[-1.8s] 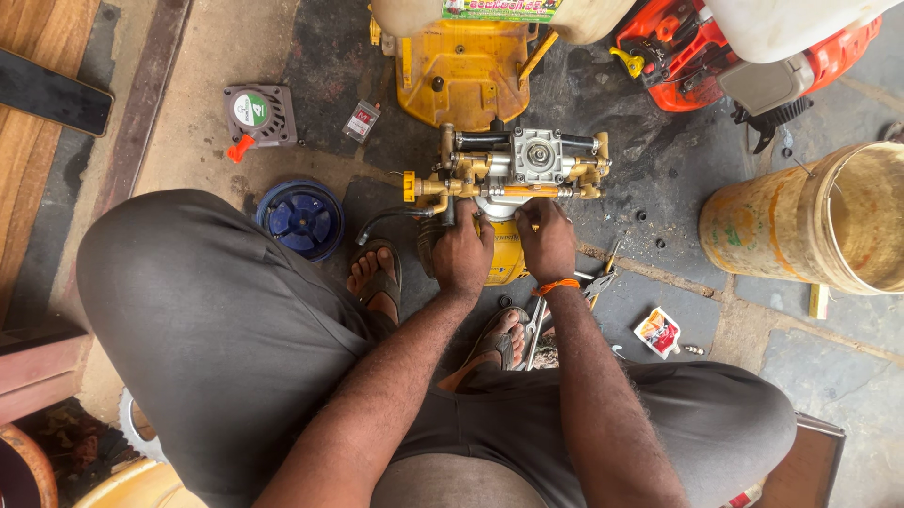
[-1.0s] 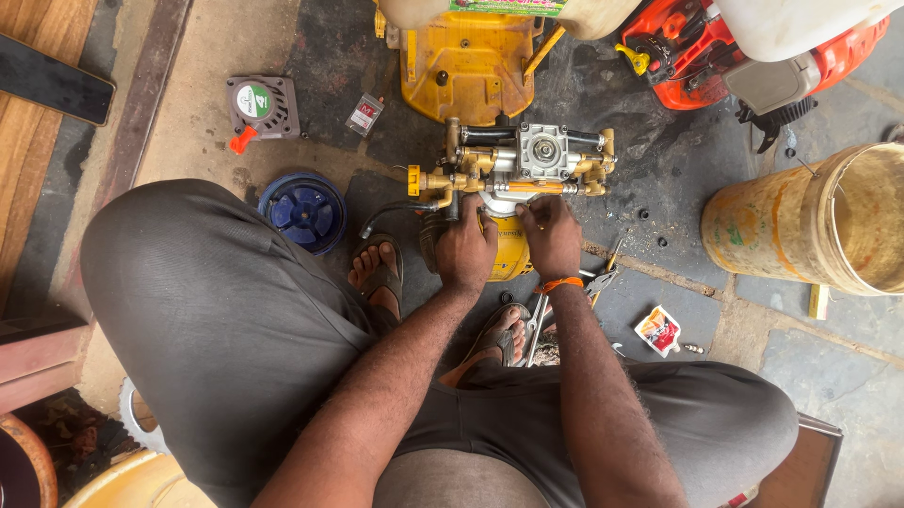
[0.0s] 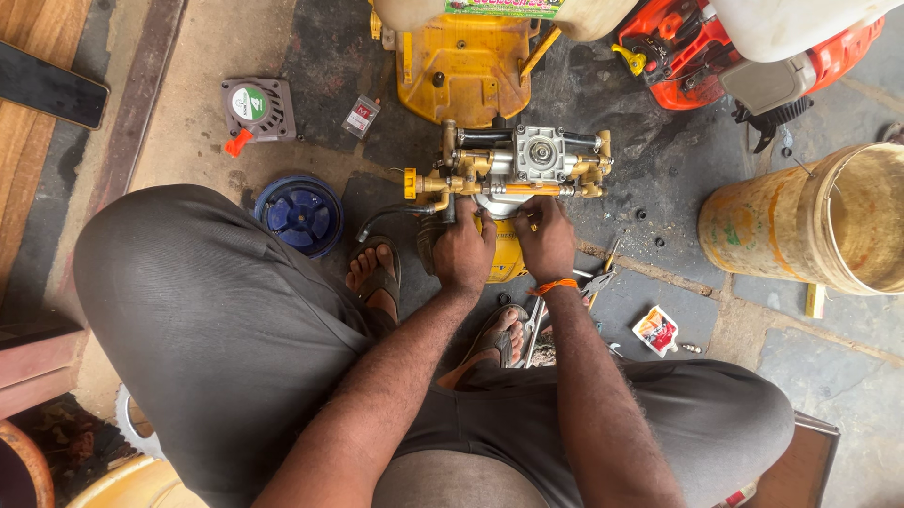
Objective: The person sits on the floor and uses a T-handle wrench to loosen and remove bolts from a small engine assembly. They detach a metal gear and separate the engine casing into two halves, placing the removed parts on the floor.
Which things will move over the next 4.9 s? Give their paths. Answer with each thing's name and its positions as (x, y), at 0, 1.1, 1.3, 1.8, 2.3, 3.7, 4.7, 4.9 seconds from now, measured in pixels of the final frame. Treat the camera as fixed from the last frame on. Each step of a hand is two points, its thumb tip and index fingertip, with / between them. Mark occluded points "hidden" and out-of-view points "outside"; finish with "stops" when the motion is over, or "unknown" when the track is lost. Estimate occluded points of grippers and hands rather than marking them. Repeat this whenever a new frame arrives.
left hand: (486, 214)/(471, 205) (485, 218)/(472, 204) (485, 216)/(473, 206) (487, 214)/(473, 207) (487, 211)/(471, 202) (416, 254)/(384, 239) (438, 374)/(435, 377) (437, 375)/(437, 376)
right hand: (519, 214)/(529, 207) (516, 213)/(531, 212) (517, 214)/(534, 208) (544, 210)/(546, 207) (546, 220)/(546, 218) (519, 246)/(529, 233) (642, 388)/(672, 314) (645, 385)/(674, 317)

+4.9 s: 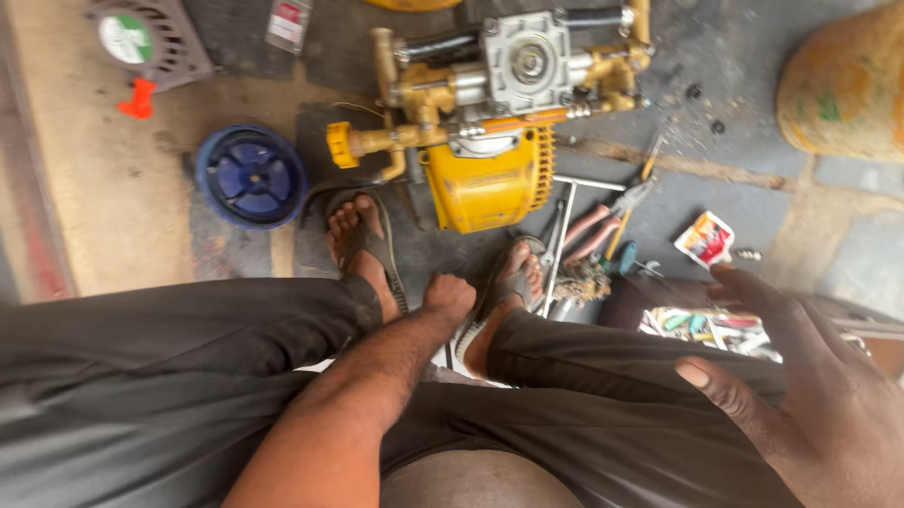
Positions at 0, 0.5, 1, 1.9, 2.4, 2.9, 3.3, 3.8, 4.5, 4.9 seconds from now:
silver and brass pump assembly: (494, 90) (494, 90) (494, 90) (489, 78) (486, 75) (507, 62) (539, 26) (255, 65) (178, 55) (195, 33)
small yellow engine: (483, 182) (483, 182) (483, 182) (483, 182) (483, 182) (483, 182) (483, 182) (480, 131) (482, 80) (493, 60)
left hand: (460, 301)/(460, 301) (436, 249)/(426, 258) (240, 154)/(249, 161) (388, 63)/(354, 61) (492, 101)/(392, 8) (451, 101)/outside (464, 74)/outside (170, 112)/outside (170, 151)/outside (186, 131)/outside
right hand: (686, 373)/(733, 276) (659, 301)/(693, 209) (638, 242)/(673, 180) (518, 131)/outside (519, 131)/outside (598, 105)/outside (651, 96)/(712, 28) (568, 154)/(520, 161) (569, 86)/(525, 113) (584, 74)/(537, 104)

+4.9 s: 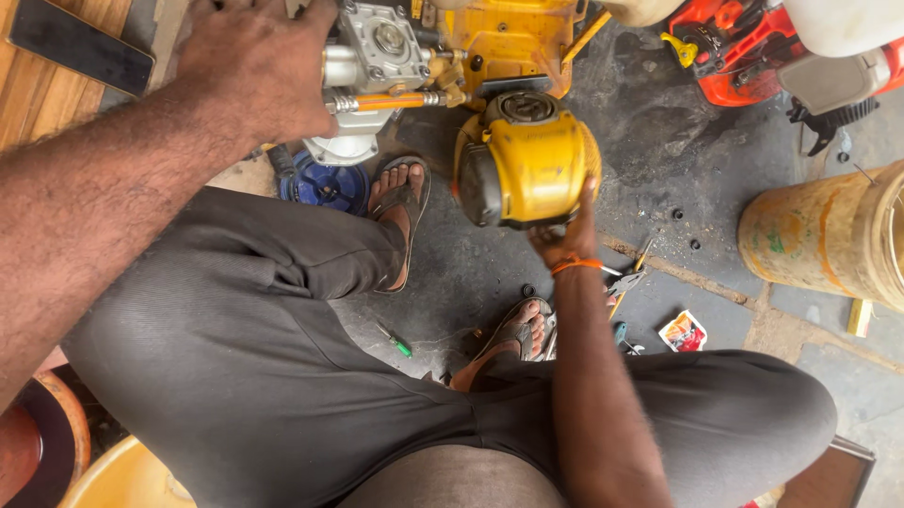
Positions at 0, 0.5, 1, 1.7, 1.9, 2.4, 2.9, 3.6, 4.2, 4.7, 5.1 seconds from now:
silver and brass pump assembly: (359, 78) (374, 79) (382, 86) (372, 77) (381, 74) (561, 145) (595, 192) (801, 237) (831, 274) (786, 260) (675, 247)
small yellow engine: (528, 161) (523, 120) (530, 124) (659, 182) (695, 193) hidden hidden (698, 194) stops
metal sprocket gear: hidden hidden hidden hidden hidden (85, 447) (85, 447) (168, 331) (249, 85) (498, 207) (514, 221)
left hand: (324, 135)/(321, 14) (335, 134)/(338, 20) (338, 141)/(341, 28) (336, 142)/(335, 24) (336, 130)/(346, 18) (514, 137)/(600, 72) (416, 57)/(407, 7) (213, 340)/(203, 322) (274, 109)/(259, 74) (493, 266)/(493, 249) (516, 246)/(509, 239)
right hand: (597, 183)/(554, 202) (583, 166)/(569, 172) (552, 164)/(544, 172) (798, 203)/(759, 220) (813, 217)/(773, 228) (573, 198)/(644, 79) (614, 201)/(626, 182) (851, 251)/(813, 213) (877, 254)/(837, 211) (823, 259)/(802, 233) (710, 241)/(679, 228)

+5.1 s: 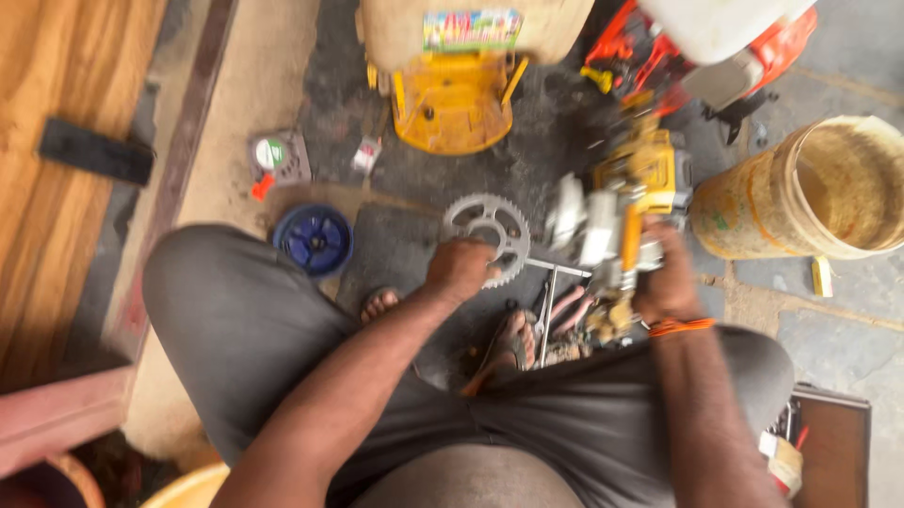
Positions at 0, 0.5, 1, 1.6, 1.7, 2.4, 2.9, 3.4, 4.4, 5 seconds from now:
silver and brass pump assembly: (613, 223) (499, 225) (501, 240) (491, 226) (491, 226) (491, 226) (491, 226) (491, 226) (490, 240) (493, 229)
steel T-handle wrench: (548, 303) (548, 303) (548, 303) (548, 303) (548, 303) (548, 303) (560, 320) (619, 331) (846, 376) (692, 168)
left hand: (495, 264)/(488, 259) (471, 190)/(468, 207) (483, 219)/(458, 233) (444, 183)/(408, 193) (432, 161)/(408, 177) unknown
right hand: (649, 219)/(625, 215) (529, 200)/(503, 211) (533, 215)/(524, 226) (568, 199)/(582, 181) (618, 203)/(631, 184) (544, 427)/(539, 389) (524, 380)/(523, 367) (534, 358)/(539, 361) outside/(875, 377) (900, 106)/(770, 170)

